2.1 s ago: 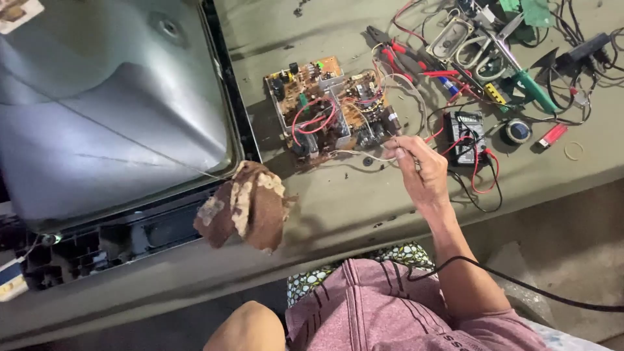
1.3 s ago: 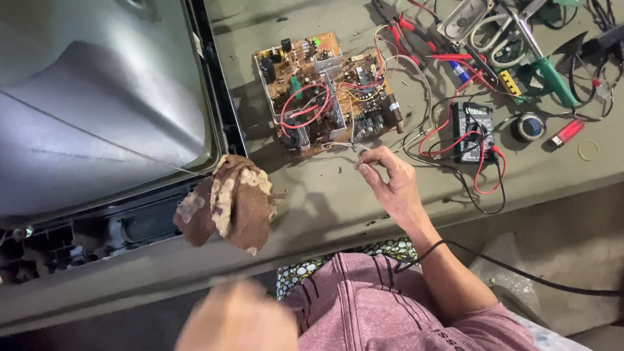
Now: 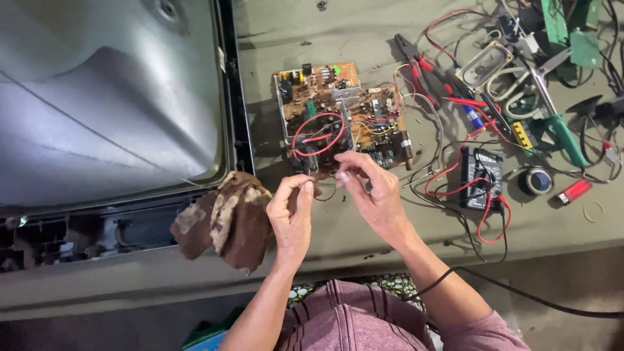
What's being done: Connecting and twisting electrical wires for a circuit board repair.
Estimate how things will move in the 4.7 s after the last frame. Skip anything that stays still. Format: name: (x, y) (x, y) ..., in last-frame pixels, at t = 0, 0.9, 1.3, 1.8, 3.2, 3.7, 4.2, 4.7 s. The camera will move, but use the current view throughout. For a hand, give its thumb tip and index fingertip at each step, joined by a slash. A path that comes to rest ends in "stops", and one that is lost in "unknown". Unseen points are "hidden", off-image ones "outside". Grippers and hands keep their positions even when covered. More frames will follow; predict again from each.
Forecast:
long grey-white cable: (336, 180) (325, 171) (336, 172) (345, 169) (378, 184) (410, 188) stops
thick red wire: (320, 115) (320, 124) (324, 117) (328, 121) (335, 121) (337, 127) (328, 126) (326, 137)
thin white wire: hidden hidden hidden hidden (344, 149) (348, 163) (342, 167) (345, 182)
left hand: (309, 184)/(315, 183) (306, 182)/(317, 181) (313, 184)/(326, 180) (319, 183)/(333, 182) (304, 185)/(313, 171) (342, 202)/(350, 185) (342, 205)/(351, 197) (346, 224)/(359, 213)
right hand: (343, 172)/(337, 159) (332, 167)/(324, 171) (336, 174)/(331, 167) (345, 179)/(344, 176) (390, 169)/(383, 166) (343, 202)/(334, 199) (352, 165)/(348, 161) (357, 169)/(347, 163)

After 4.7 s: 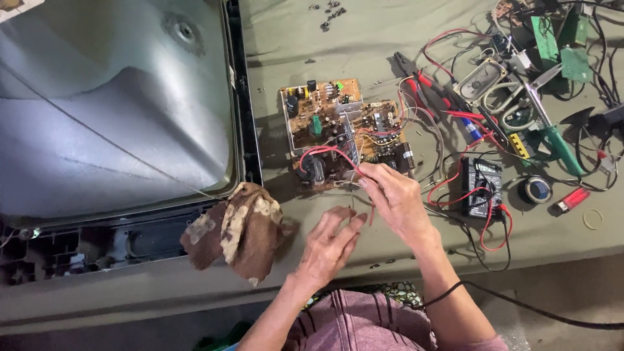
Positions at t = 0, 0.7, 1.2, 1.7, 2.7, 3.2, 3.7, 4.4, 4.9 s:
long grey-white cable: (421, 182) (421, 182) (421, 182) (421, 182) (380, 188) (382, 189) (443, 195) (431, 201) (431, 201)
thick red wire: (331, 148) (302, 176) (291, 159) (296, 173) (330, 125) stops
thin white wire: (352, 190) (358, 167) (358, 167) hidden hidden hidden (395, 191) (391, 202) (381, 197)
left hand: (353, 232)/(365, 220) (326, 223)/(339, 208) (300, 194)/(313, 186) (290, 169)/(307, 162) (279, 126)/(277, 121) (358, 203)/(362, 191) (381, 226)/(391, 217) (358, 211)/(369, 206) (362, 217)/(367, 215)
right hand: (363, 178)/(353, 172) (347, 213)/(334, 217) (365, 174)/(355, 159) (372, 170)/(364, 166) (390, 179)/(382, 165) (400, 184)/(388, 170) (380, 196)/(371, 167) (386, 200)/(376, 186) (369, 209)/(364, 207)

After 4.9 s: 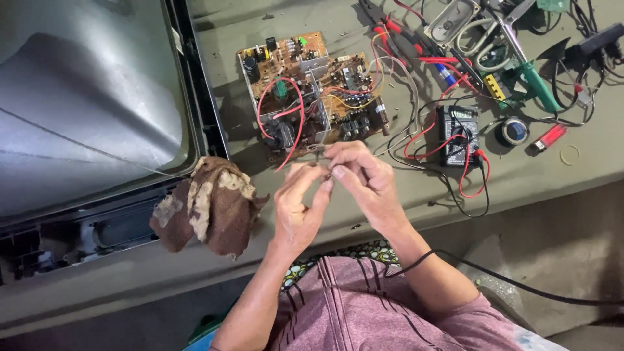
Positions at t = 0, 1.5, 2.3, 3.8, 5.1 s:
thin white wire: (323, 144) (305, 158) (293, 162) (285, 168) (300, 172)
bunch of orange, yellow and blue wires: (359, 98) (359, 98) (359, 98) (377, 104) (335, 167)
left hand: (328, 178)/(334, 175) (305, 207)/(309, 207) (299, 211)/(302, 212) (294, 216)/(296, 217) (320, 201)/(323, 199)
right hand: (335, 168)/(331, 167) (311, 203)/(311, 203) (309, 203)/(310, 205) (409, 95)/(418, 76) (351, 173)/(336, 171)

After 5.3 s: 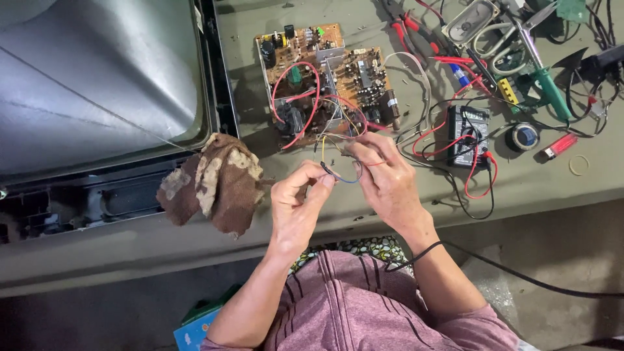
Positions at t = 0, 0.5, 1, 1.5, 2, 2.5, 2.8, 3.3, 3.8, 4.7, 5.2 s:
thin white wire: (316, 146) (327, 122) (329, 149) (324, 172) (323, 168) (325, 160) (334, 163) (345, 143) (344, 130) (320, 131) (322, 127)
bunch of orange, yellow and blue wires: (346, 154) (355, 144) (364, 160) (361, 180) (355, 182) (358, 170) (365, 172) (379, 166) (361, 142) (343, 139) (344, 136)
left hand: (332, 178)/(337, 182) (341, 182)/(339, 154) (354, 208)/(355, 200) (348, 223)/(348, 223) (333, 220)/(333, 220) (335, 213)/(335, 213) (345, 210)/(348, 213) (351, 171)/(355, 171) (338, 152)/(347, 152) (331, 159)/(330, 157) (327, 158)/(330, 156)
right hand: (359, 158)/(348, 149) (354, 163)/(344, 159) (364, 190)/(357, 186) (359, 209)/(349, 204) (398, 226)/(395, 226) (398, 224)/(394, 225) (401, 242)/(397, 244) (411, 244)/(429, 252) (365, 149)/(356, 140) (346, 156)/(334, 158) (346, 153)/(336, 156)

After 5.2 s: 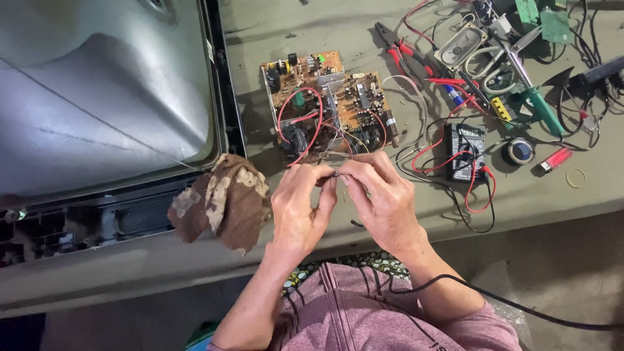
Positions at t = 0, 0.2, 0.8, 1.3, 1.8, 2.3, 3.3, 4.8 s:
thin white wire: (328, 146) (336, 147) (364, 141) (369, 144) (357, 143) (338, 151) stops
bunch of orange, yellow and blue wires: (347, 154) (363, 151) (376, 155) (376, 156) (371, 154) (367, 156) stops
left hand: (332, 175)/(335, 173) (333, 174)/(336, 173) (340, 188)/(348, 189) (336, 192)/(346, 204) (338, 191)/(340, 187) stops
right hand: (350, 169)/(341, 173) (343, 174)/(337, 173) (356, 181)/(346, 184) (355, 187)/(348, 189) (351, 186)/(347, 186) (349, 185)/(345, 185) (348, 187)/(341, 187) (356, 184)/(349, 187)

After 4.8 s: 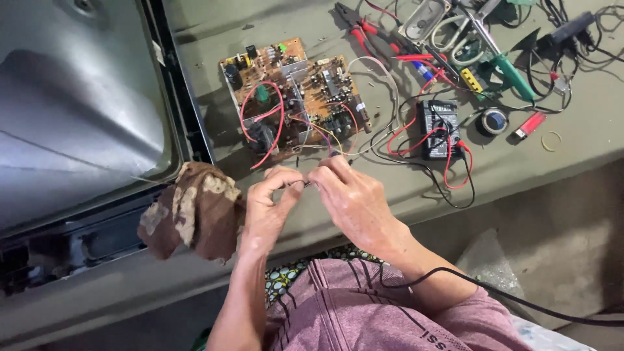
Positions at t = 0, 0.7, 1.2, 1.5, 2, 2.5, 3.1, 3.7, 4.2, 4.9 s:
bunch of orange, yellow and blue wires: (327, 146) (331, 149) (326, 155) (327, 150) (325, 149) (326, 151) (325, 152) (328, 157) (327, 157) (341, 148)
left hand: (302, 184)/(307, 185) (303, 183)/(306, 180) (296, 179)/(294, 176) (301, 181)/(299, 180) (298, 187)/(299, 187) (304, 187)/(301, 189) (302, 192)/(312, 194) (315, 193)/(314, 187) (311, 192)/(311, 186) (319, 197)/(318, 200)
right hand: (323, 177)/(315, 181) (323, 175)/(315, 177) (321, 184)/(313, 183) (315, 176)/(309, 173) (313, 174)/(311, 176) (314, 180)/(313, 185) (310, 180)/(303, 178) (321, 183)/(319, 179) (323, 185)/(314, 183) (329, 194)/(325, 192)

